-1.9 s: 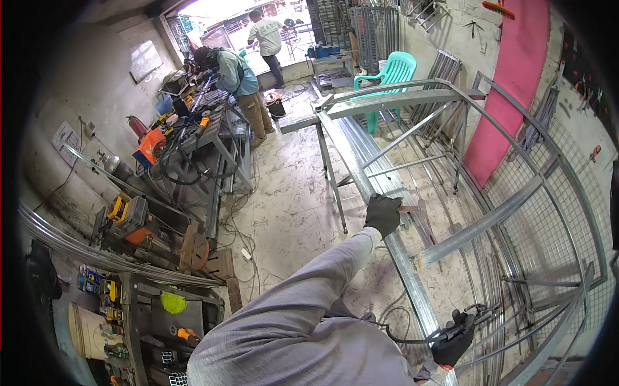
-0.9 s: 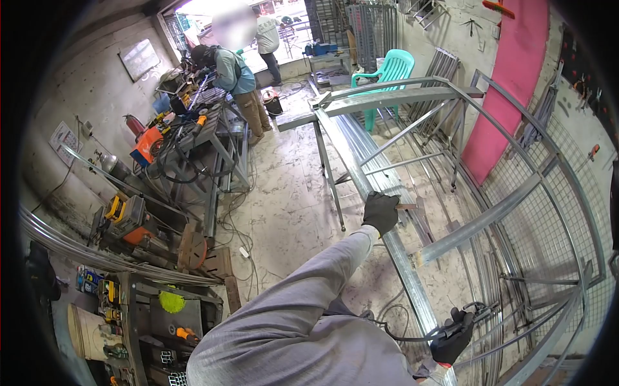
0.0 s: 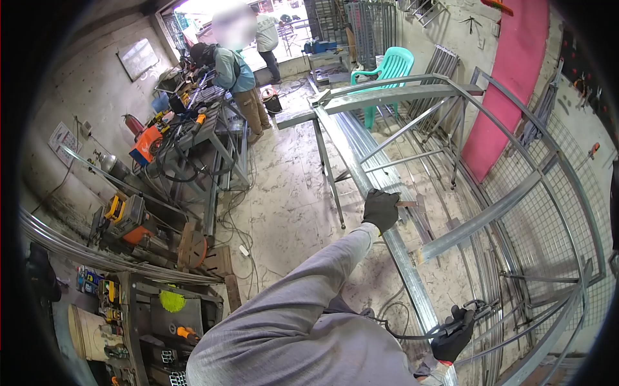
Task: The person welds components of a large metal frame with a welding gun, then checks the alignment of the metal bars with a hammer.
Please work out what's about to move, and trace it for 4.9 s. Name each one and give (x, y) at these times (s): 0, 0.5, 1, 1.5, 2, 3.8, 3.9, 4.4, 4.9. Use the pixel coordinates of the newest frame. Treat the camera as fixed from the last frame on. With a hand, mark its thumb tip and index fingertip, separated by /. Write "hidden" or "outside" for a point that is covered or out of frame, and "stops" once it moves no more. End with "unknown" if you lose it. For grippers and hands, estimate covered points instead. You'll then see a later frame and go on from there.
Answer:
small wooden-handled hammer: (407, 204) (407, 204) (407, 203) (408, 204) (407, 203) (412, 213) stops
black welding gun with cable: (465, 318) (465, 320) (493, 317) (457, 320) (454, 336) (447, 338) stops
left hand: (394, 205)/(396, 202) (395, 205)/(396, 203) (394, 204)/(397, 202) (394, 206)/(397, 203) (396, 206)/(398, 200) (401, 212)/(402, 208) stops
right hand: (474, 314)/(464, 311) (475, 314)/(465, 312) (510, 306)/(499, 301) (462, 305)/(458, 306) (463, 332)/(457, 342) (277, 377)/(280, 377) (250, 363)/(252, 363) (242, 360)/(243, 363) (196, 319)/(196, 320)

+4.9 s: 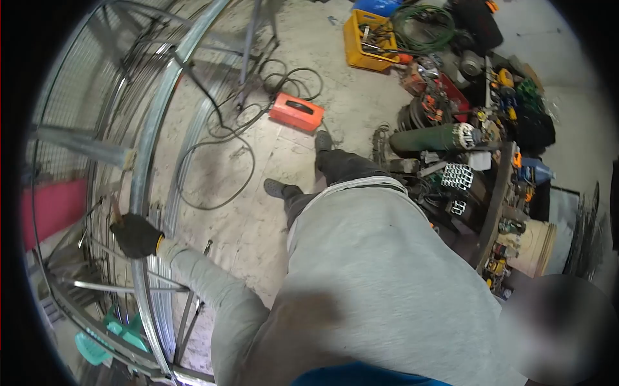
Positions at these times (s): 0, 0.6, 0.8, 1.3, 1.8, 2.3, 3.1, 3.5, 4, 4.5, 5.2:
small wooden-handled hammer: (116, 208) (116, 211) (153, 173) (318, 78) (307, 28) outside outside outside outside outside outside
left hand: (121, 217)/(121, 225) (117, 217)/(115, 225) (148, 202)/(143, 207) (335, 80)/(312, 77) (319, 28)/(317, 32) outside outside outside outside outside outside
right hand: (405, 239)/(406, 237) (419, 223)/(419, 221) (420, 219)/(419, 219) (422, 142)/(424, 146) (429, 90)/(431, 97) (417, 41)/(419, 46) outside outside outside stops

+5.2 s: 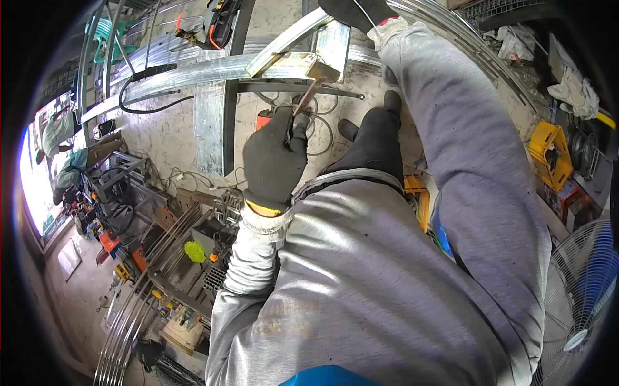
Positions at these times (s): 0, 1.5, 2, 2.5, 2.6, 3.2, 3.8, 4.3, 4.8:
small wooden-handled hammer: (309, 94) (303, 93) (298, 91) (281, 117) (277, 119) (302, 98) (327, 86) (322, 86) (329, 82)
left hand: (300, 115)/(295, 119) (300, 117)/(302, 123) (302, 115)/(305, 122) (285, 142)/(290, 142) (282, 140)/(287, 139) (309, 110)/(311, 105) (328, 104)/(327, 93) stops

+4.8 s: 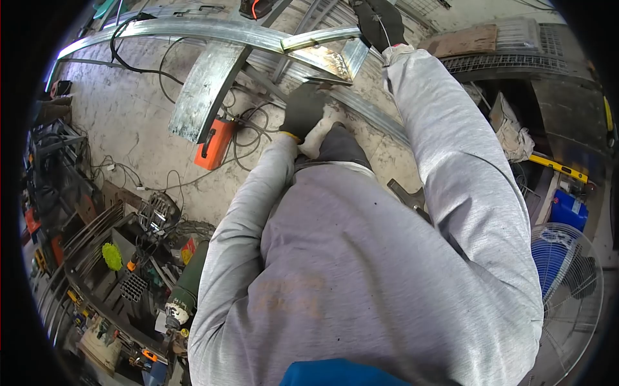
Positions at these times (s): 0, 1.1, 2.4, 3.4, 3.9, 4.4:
small wooden-handled hammer: (324, 86) (318, 78) (300, 72) (332, 72) (342, 77) (340, 78)
left hand: (319, 101)/(323, 93) (319, 101)/(316, 98) (315, 95)/(311, 99) (335, 90)/(321, 85) stops
right hand: (356, 2)/(356, 5) (360, 5)/outside (359, 6)/outside (370, 5)/(363, 4) stops

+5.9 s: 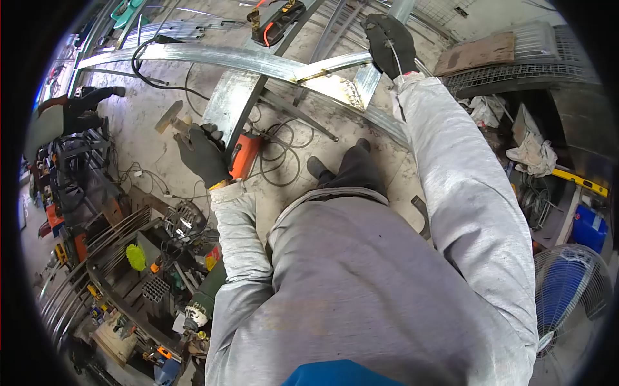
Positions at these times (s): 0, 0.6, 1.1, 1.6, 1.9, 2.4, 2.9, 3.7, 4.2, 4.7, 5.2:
small wooden-handled hammer: (180, 125) (295, 102) (289, 102) (323, 106) (340, 105) (282, 84) (182, 112) (195, 114) stops
left hand: (193, 127)/(199, 126) (276, 123)/(274, 112) (277, 119)/(284, 100) (319, 125)/(320, 115) (338, 127)/(336, 125) (286, 117)/(286, 108) (195, 114)/(200, 114) (206, 117)/(198, 116) (205, 116)/(196, 115) (205, 116)/(195, 114) (207, 115)/(191, 112)

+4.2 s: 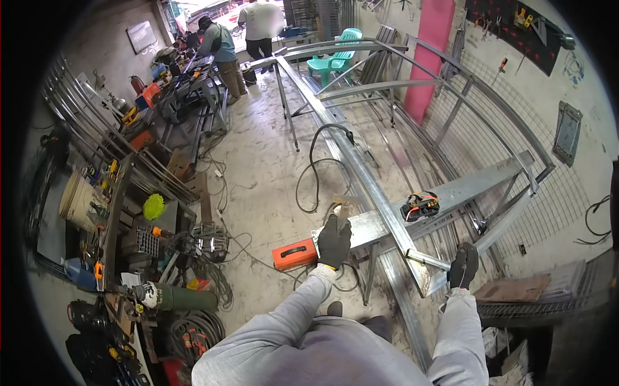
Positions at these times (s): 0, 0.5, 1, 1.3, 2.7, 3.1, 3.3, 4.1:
small wooden-handled hammer: (342, 213) (343, 214) (344, 215) (344, 215) (459, 224) (452, 226) (467, 229) (510, 192)
left hand: (346, 224)/(340, 217) (346, 224)/(341, 216) (347, 225)/(340, 212) (347, 224)/(340, 211) (464, 241)/(458, 235) (455, 248)/(453, 239) (471, 238)/(468, 235) (514, 200)/(510, 199)
right hand: (464, 250)/(463, 247) (464, 249)/(462, 246) (464, 249)/(463, 245) (464, 249)/(463, 245) (498, 300)/(496, 297) (507, 307)/(508, 301) (512, 309)/(511, 303) (532, 224)/(531, 217)

